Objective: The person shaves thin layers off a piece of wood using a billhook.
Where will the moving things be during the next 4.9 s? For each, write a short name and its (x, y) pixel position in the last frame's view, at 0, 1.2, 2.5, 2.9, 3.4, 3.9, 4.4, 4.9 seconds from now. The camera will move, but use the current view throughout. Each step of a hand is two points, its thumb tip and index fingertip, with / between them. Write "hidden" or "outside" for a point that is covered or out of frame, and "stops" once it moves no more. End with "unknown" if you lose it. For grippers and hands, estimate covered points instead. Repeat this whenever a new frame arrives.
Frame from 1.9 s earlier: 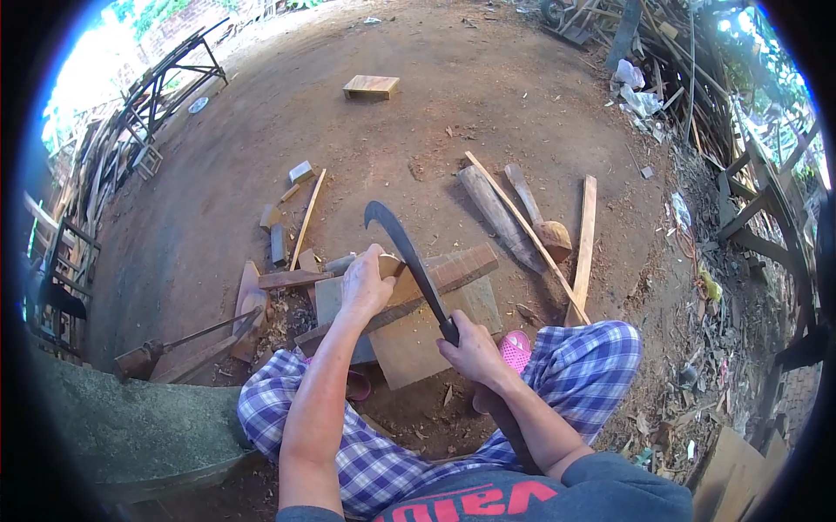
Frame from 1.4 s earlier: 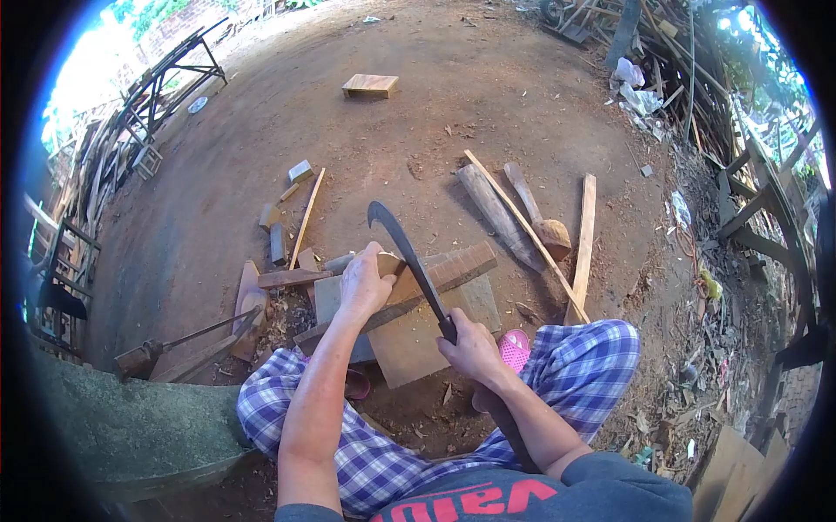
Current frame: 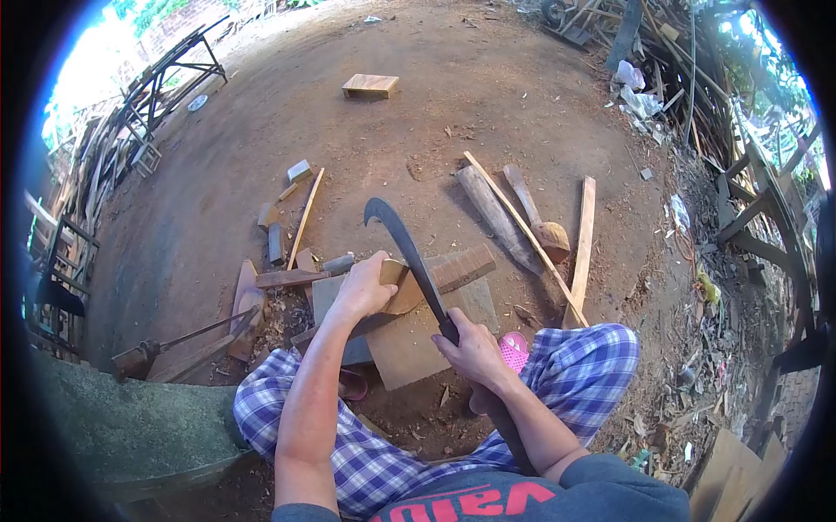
left hand: (394, 288)/(383, 259) (394, 289)/(381, 264) (387, 287)/(366, 257) (389, 287)/(371, 258) stops

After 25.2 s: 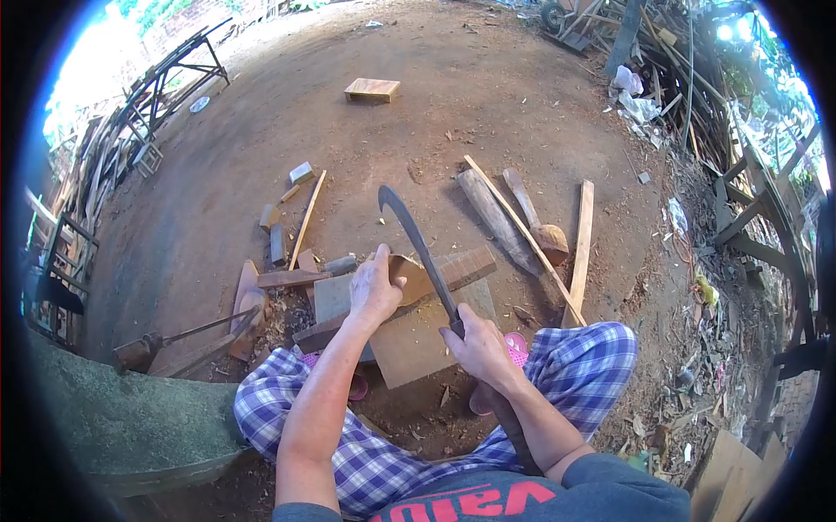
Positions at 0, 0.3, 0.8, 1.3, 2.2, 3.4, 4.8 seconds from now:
long-handled billhook: (453, 316) (449, 318) (448, 318) (471, 315) (458, 317) (460, 315) (468, 316)

